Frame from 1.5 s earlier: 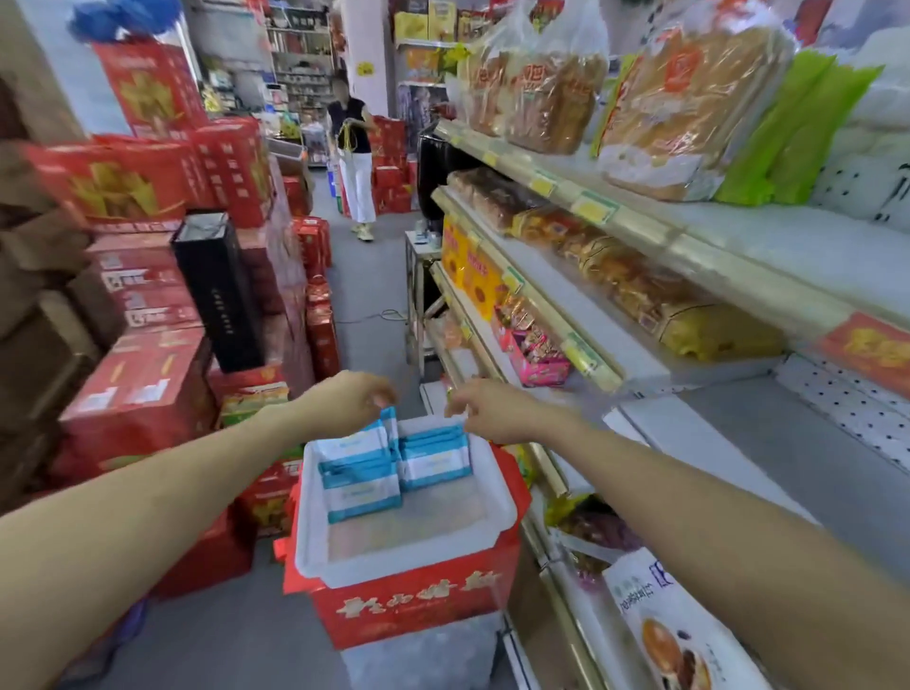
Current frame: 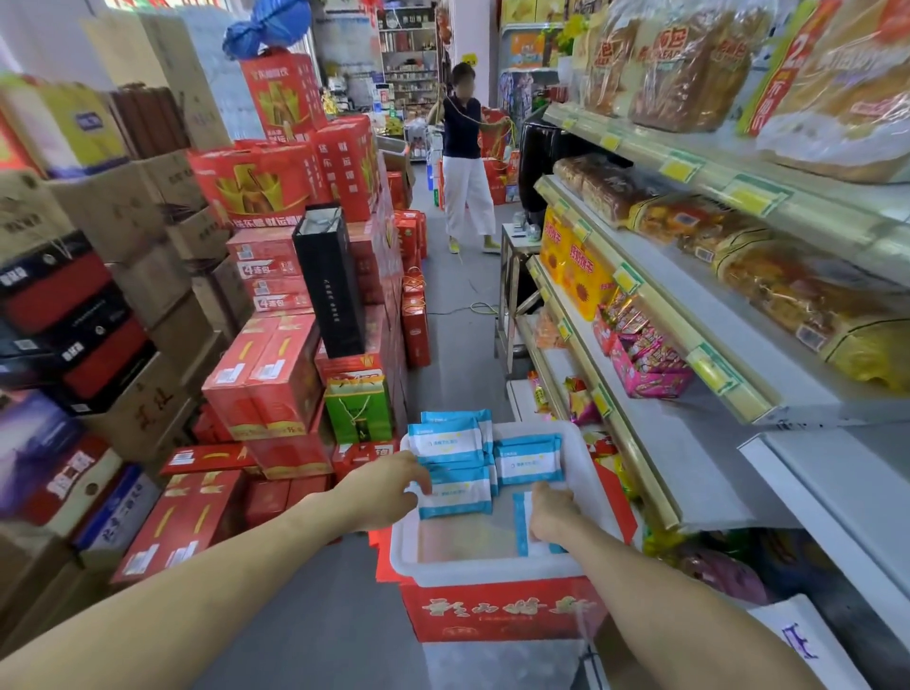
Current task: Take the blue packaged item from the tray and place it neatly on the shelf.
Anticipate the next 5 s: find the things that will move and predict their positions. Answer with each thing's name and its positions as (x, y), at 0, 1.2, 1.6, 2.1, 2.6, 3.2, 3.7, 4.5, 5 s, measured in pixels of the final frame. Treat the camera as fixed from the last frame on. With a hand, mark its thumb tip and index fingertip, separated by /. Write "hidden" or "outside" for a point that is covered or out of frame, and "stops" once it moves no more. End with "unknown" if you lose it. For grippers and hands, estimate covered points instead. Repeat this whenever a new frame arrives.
blue and white wipes packet: (537, 524) (601, 501) (601, 502) (764, 380) hidden hidden hidden hidden hidden
blue and white wipes packet: (454, 492) (464, 514) (478, 527) (603, 313) outside hidden hidden hidden hidden
left hand: (411, 492)/(434, 490) (476, 514)/(474, 519) (469, 533)/(496, 536) (579, 307)/(633, 321) outside unknown
right hand: (535, 530)/(539, 489) (605, 508)/(580, 463) (606, 508)/(577, 464) (759, 377)/(714, 352) unknown

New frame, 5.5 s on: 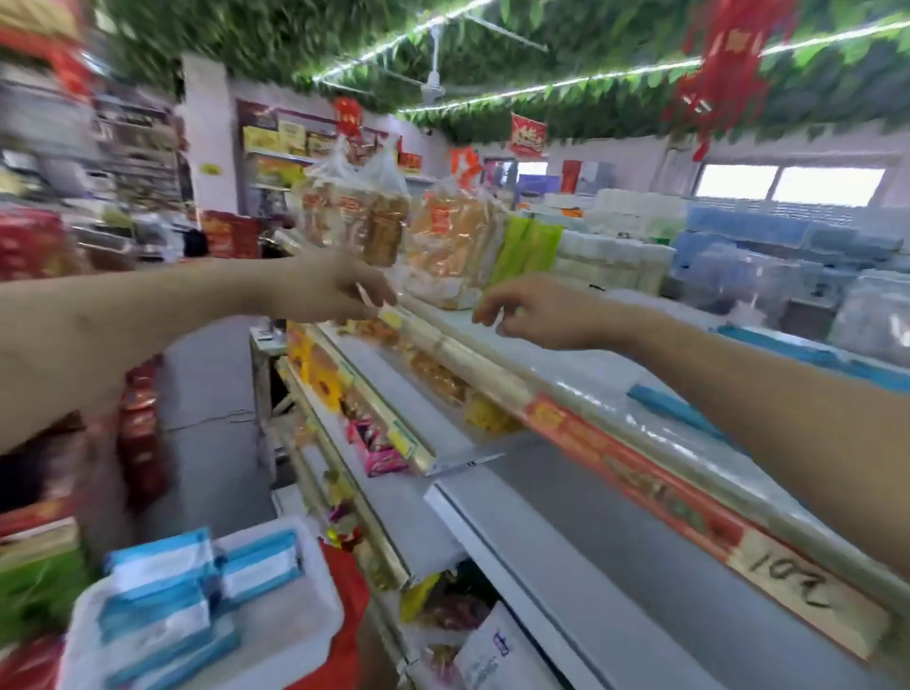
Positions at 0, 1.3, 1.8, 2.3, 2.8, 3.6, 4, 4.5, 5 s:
blue and white wipes packet: (259, 568) (246, 587) (278, 584) (300, 563) (311, 564) (347, 480) (496, 369) outside outside
blue and white wipes packet: (156, 629) (156, 629) (156, 629) (173, 649) (175, 668) (180, 550) (337, 351) (838, 315) outside
left hand: (375, 310)/(399, 305) (86, 661)/(120, 644) (110, 647)/(144, 628) (150, 665)/(178, 649) outside/(177, 657) (176, 537)/(196, 538) (343, 344)/(368, 348) (789, 298)/(885, 319) outside
right hand: (506, 327)/(483, 323) (261, 597)/(250, 604) (284, 589)/(258, 594) (305, 576)/(280, 574) (313, 575)/(291, 571) (349, 496)/(324, 490) (506, 376)/(475, 382) outside outside

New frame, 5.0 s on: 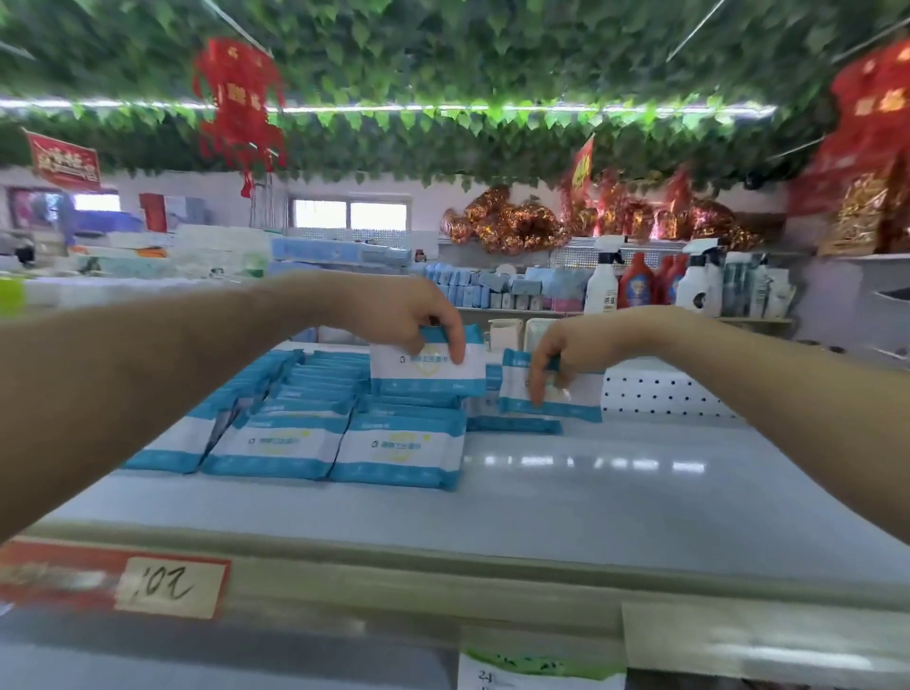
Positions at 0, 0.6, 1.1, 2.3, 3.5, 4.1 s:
blue and white wipes packet: (552, 386) (519, 410) (520, 413) hidden hidden hidden
blue and white wipes packet: (428, 361) (447, 353) (536, 361) (508, 435) stops
left hand: (416, 351)/(461, 359) (439, 344)/(474, 339) (527, 349)/(558, 350) (97, 365)/(135, 344) unknown
right hand: (554, 380)/(531, 400) (518, 404)/(495, 408) (592, 374)/(571, 377) (228, 350)/(195, 358) unknown

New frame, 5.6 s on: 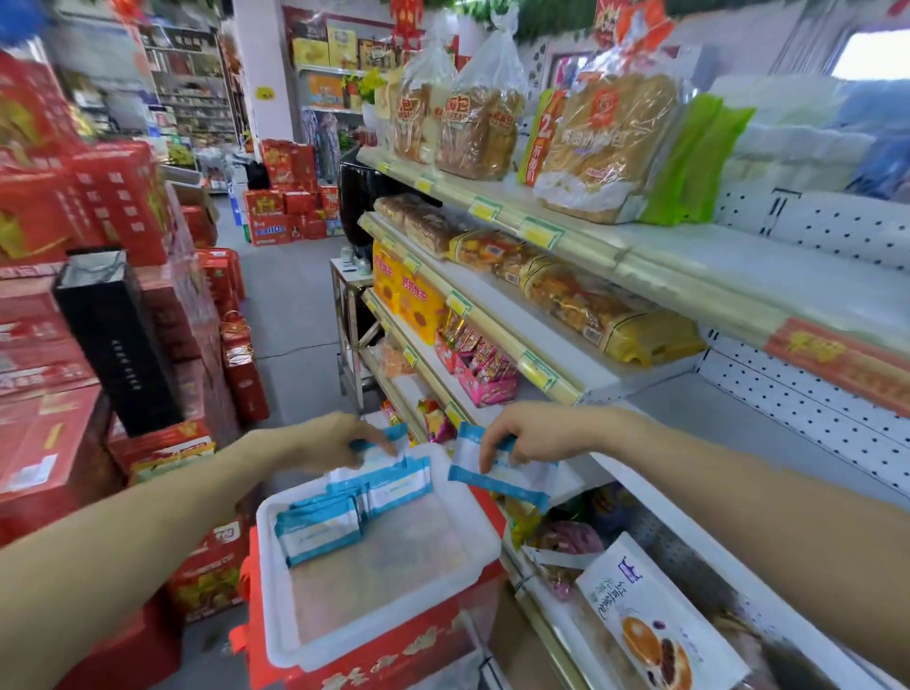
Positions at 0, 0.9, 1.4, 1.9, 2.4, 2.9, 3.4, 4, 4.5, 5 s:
blue and white wipes packet: (503, 465) outside hidden hidden hidden hidden hidden hidden hidden hidden
blue and white wipes packet: (368, 455) outside outside outside outside hidden outside hidden hidden hidden
left hand: (353, 459)/(392, 457) outside unknown
right hand: (517, 453)/(482, 467) outside unknown

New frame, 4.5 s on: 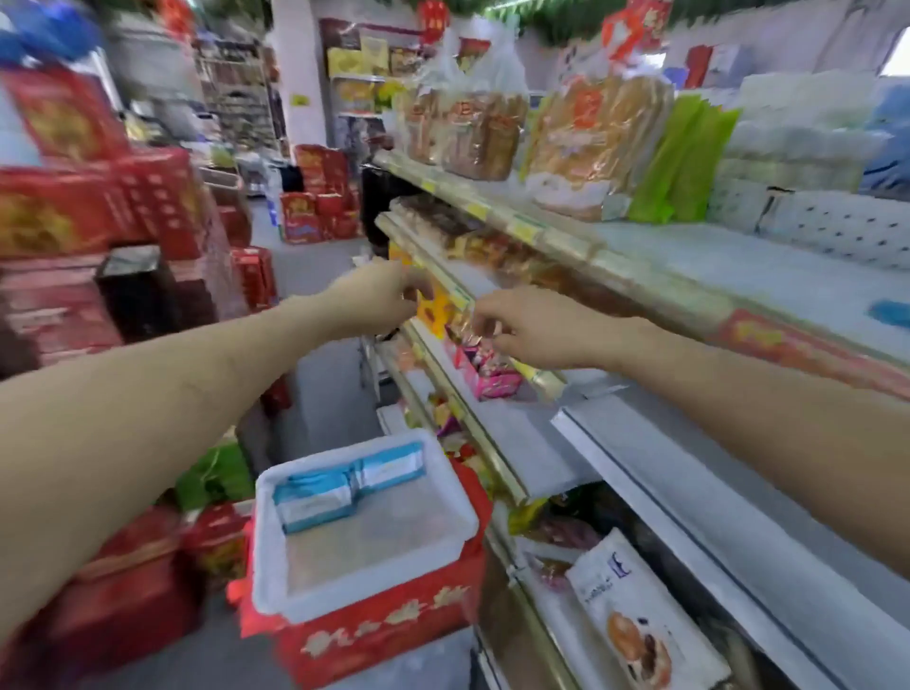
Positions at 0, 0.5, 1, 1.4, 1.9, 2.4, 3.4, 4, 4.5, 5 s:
blue and white wipes packet: (391, 467) (391, 467) (391, 467) (380, 473) (398, 479) (423, 472) (458, 501) (476, 452) (582, 296) outside
blue and white wipes packet: (314, 502) (314, 502) (314, 502) (314, 502) (314, 502) (317, 501) (318, 534) (344, 479) (432, 263) (864, 164)
left hand: (406, 303)/(427, 301) (300, 480)/(319, 475) (288, 506)/(305, 501) (276, 514)/(293, 507) (285, 518)/(300, 510) (316, 511)/(332, 502) (327, 515)/(328, 495) (331, 485)/(367, 480) (425, 277)/(477, 267) (826, 201)/outside
right hand: (494, 338)/(482, 335) (403, 480)/(392, 477) (398, 482)/(383, 474) (393, 476)/(377, 469) (409, 477)/(389, 480) (413, 472)/(396, 469) (445, 501)/(428, 497) (465, 456)/(443, 450) (588, 303)/(550, 288) outside

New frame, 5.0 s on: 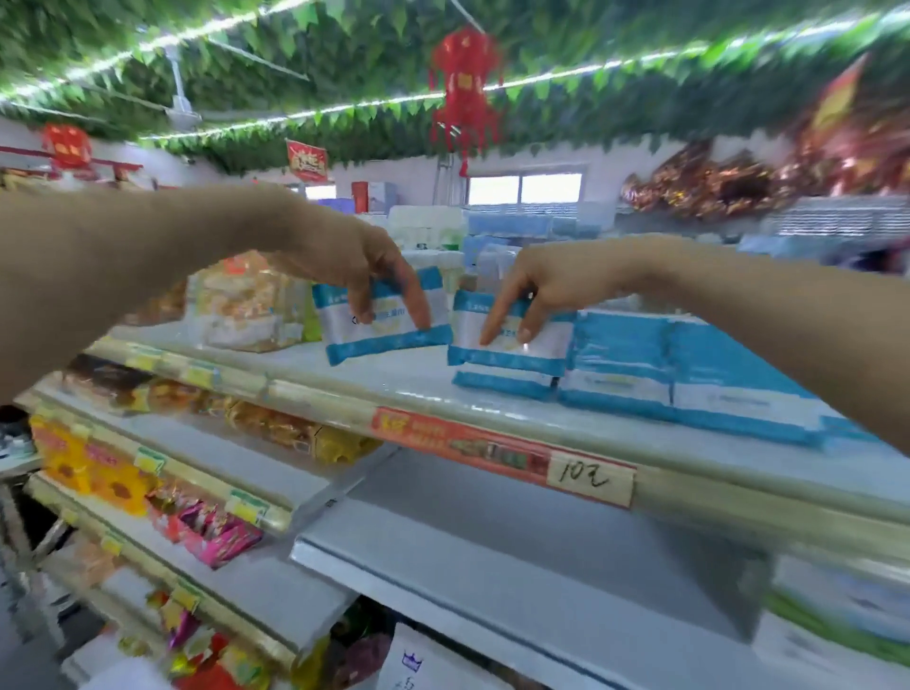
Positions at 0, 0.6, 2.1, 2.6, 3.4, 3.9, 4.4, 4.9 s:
blue and white wipes packet: (512, 334) outside hidden hidden hidden hidden hidden hidden
blue and white wipes packet: (381, 314) (717, 327) outside outside hidden hidden hidden hidden
left hand: (371, 339)/(416, 322) (705, 330)/(766, 339) (891, 431)/outside (894, 411)/outside (266, 391)/(295, 380) outside outside outside
right hand: (518, 347)/(483, 341) outside/(895, 389) outside outside (392, 376)/(364, 373) (90, 680)/outside outside outside

